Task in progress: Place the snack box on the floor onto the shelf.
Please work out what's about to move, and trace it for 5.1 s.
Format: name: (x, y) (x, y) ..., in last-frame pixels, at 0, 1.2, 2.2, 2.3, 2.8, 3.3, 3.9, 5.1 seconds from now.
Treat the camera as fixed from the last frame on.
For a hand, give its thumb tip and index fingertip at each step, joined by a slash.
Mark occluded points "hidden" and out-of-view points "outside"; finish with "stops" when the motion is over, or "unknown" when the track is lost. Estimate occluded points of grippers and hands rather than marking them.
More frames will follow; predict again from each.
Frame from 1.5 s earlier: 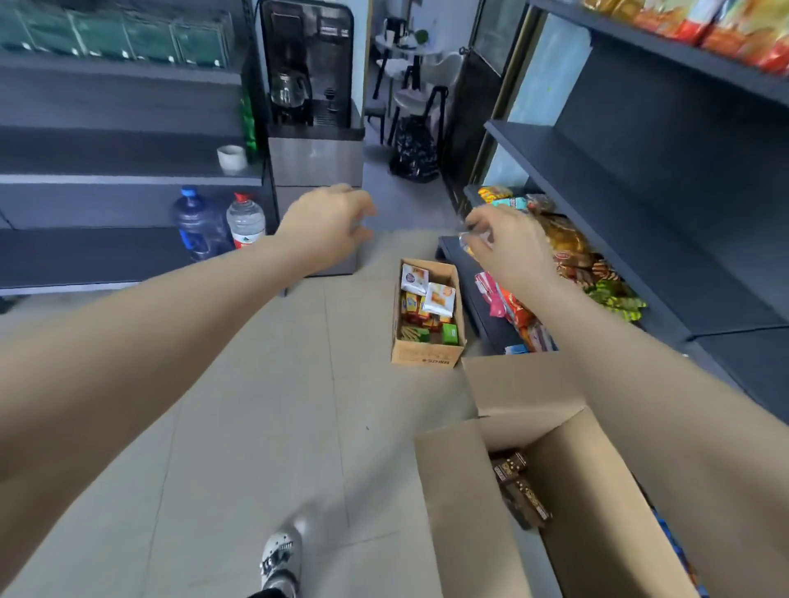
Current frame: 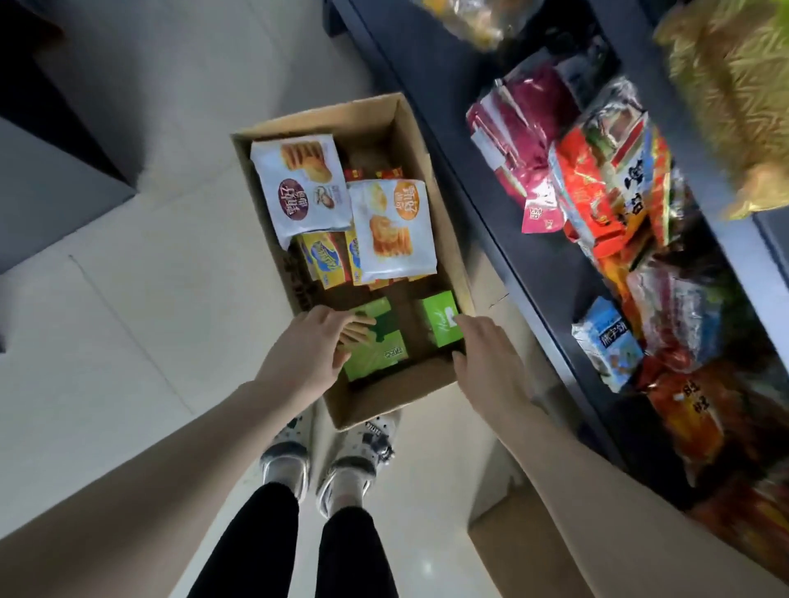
green wafer roll box: (371, 339) (378, 347) (380, 327) (421, 366) hidden hidden hidden hidden
small green cookie box: (440, 318) (424, 318) (530, 322) (595, 347) hidden hidden hidden hidden
left hand: (348, 352)/(355, 313) (378, 342)/(370, 320) (349, 343)/(343, 310) (362, 364)/(344, 298) unknown
right hand: (456, 351)/(458, 317) (426, 325)/(429, 301) (570, 414)/(556, 340) (637, 465)/(614, 368) unknown

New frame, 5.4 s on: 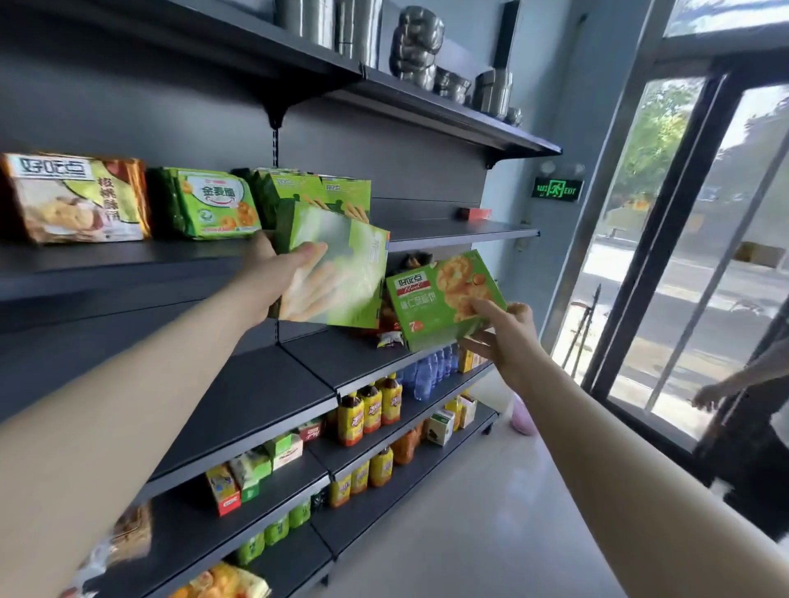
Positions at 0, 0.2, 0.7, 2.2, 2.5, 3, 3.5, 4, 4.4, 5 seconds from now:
green wafer roll box: (330, 266) (386, 253) (427, 213) (420, 191) (424, 186) (385, 203) (381, 205) (385, 207) hidden hidden
small green cookie box: (446, 300) (481, 277) (489, 218) (414, 211) (414, 211) (414, 211) (414, 211) hidden hidden hidden
left hand: (328, 236)/(293, 238) (367, 227)/(338, 233) (414, 192)/(400, 195) (403, 188)/(396, 169) (402, 187)/(396, 175) (358, 223)/(351, 215) (344, 211)/(339, 205) (314, 252)/(305, 243) (209, 445)/(177, 441) unknown
right hand: (466, 303)/(487, 302) (496, 284)/(502, 278) (502, 219)/(494, 225) (415, 183)/(406, 191) (412, 189)/(402, 185) (372, 191)/(374, 181) (369, 193)/(359, 177) (324, 230)/(312, 221) (224, 358)/(196, 352) unknown

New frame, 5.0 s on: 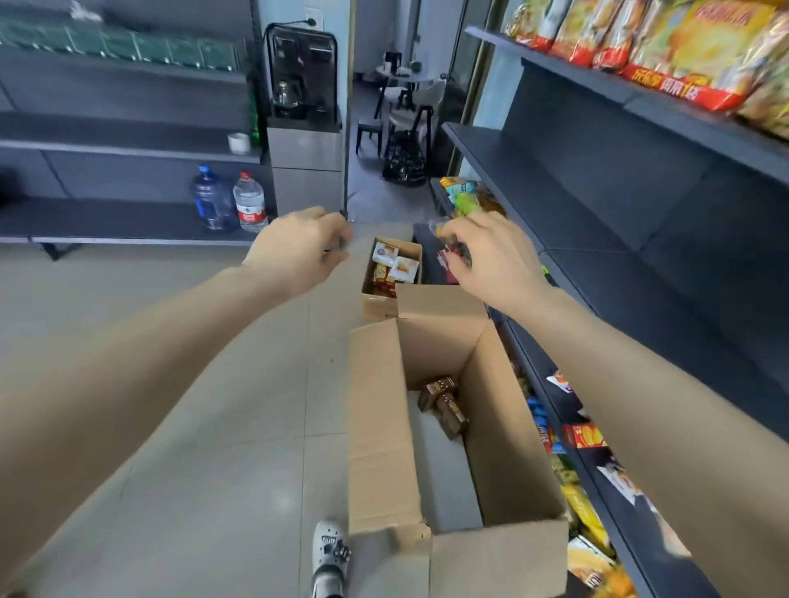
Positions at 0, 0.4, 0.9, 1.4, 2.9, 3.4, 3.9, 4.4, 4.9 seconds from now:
white cookie pack with maroon label: (385, 253) (385, 253) (385, 253) (385, 253) (387, 256) (386, 254) (386, 251) (381, 265) (383, 236)
white cookie pack with orange label: (404, 269) (404, 269) (404, 269) (404, 269) (402, 269) (401, 272) (401, 269) (402, 280) (412, 245)
left hand: (340, 250)/(340, 235) (343, 178)/(345, 168) (352, 156)/(357, 151) (375, 172)/(379, 170) (380, 257)/(389, 245) (386, 250)/(382, 246) (388, 245)/(382, 244) (384, 258)/(381, 259) (379, 229)/(386, 230)
right hand: (456, 257)/(451, 238) (411, 185)/(409, 175) (383, 163)/(383, 159) (407, 179)/(408, 177) (398, 269)/(419, 263) (402, 268)/(412, 272) (401, 264)/(408, 269) (404, 272)/(416, 278) (412, 241)/(416, 246)

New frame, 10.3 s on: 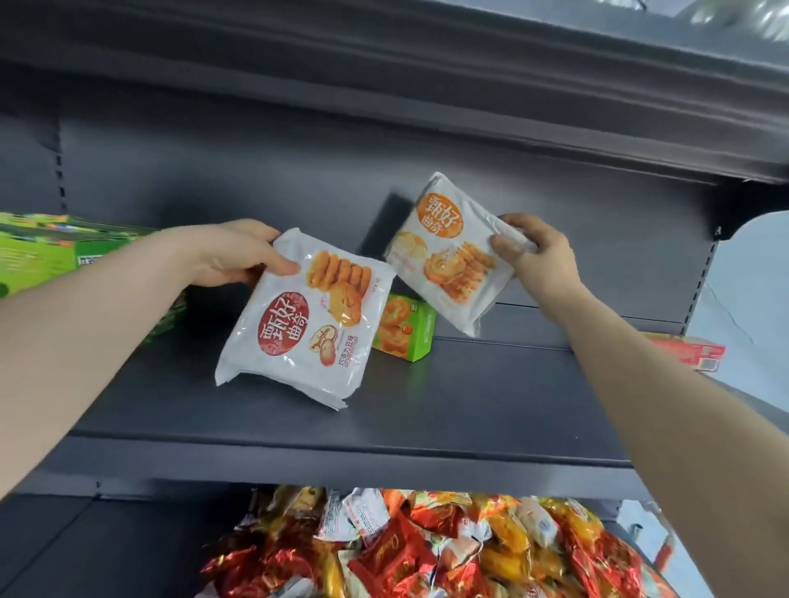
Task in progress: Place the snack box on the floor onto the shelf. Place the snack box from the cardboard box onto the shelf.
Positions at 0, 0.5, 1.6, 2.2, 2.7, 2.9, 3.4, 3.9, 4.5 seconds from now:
white cookie pack with maroon label: (308, 317) (218, 289) (277, 305) (267, 297) (258, 294) (257, 295) (257, 295) hidden hidden
white cookie pack with orange label: (456, 253) (327, 312) (359, 302) (341, 294) (336, 292) (328, 290) (328, 290) hidden hidden
left hand: (294, 274)/(302, 267) (241, 280)/(237, 249) (290, 294)/(300, 277) (274, 282)/(282, 273) (260, 263)/(277, 239) (258, 261)/(272, 238) outside unknown
right hand: (494, 237)/(494, 222) (338, 282)/(337, 263) (356, 291)/(353, 272) (350, 277)/(342, 262) (358, 265)/(344, 243) (342, 257)/(327, 234) (121, 320)/(104, 284) unknown

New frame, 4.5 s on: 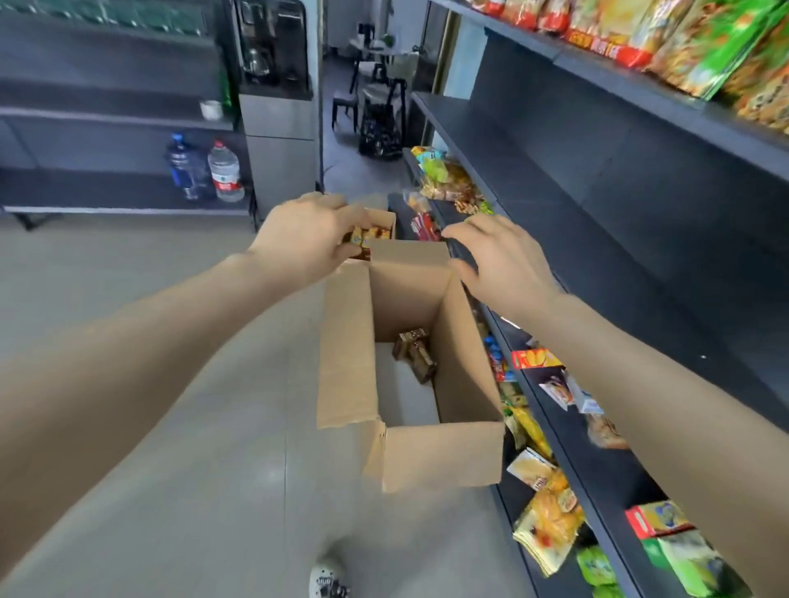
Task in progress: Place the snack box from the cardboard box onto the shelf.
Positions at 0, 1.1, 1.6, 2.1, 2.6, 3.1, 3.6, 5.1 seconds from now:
red and yellow biscuit box: hidden (358, 243) (358, 243) (358, 243) (358, 243) (356, 243) (359, 221) (398, 134)
red and yellow biscuit box: hidden (371, 241) (371, 241) (371, 241) (371, 241) (374, 241) (377, 213) (366, 125)
left hand: (355, 245)/(365, 220) (325, 111)/(331, 105) (349, 136)/(354, 132) (354, 191)/(357, 189) (364, 233)/(362, 224) (364, 236)/(358, 225) (365, 203)/(361, 205) (374, 112)/(397, 108)
right hand: (460, 263)/(452, 235) (358, 125)/(359, 117) (369, 143)/(371, 139) (376, 193)/(379, 192) (368, 232)/(378, 231) (369, 240)/(379, 242) (377, 206)/(383, 213) (355, 118)/(373, 124)

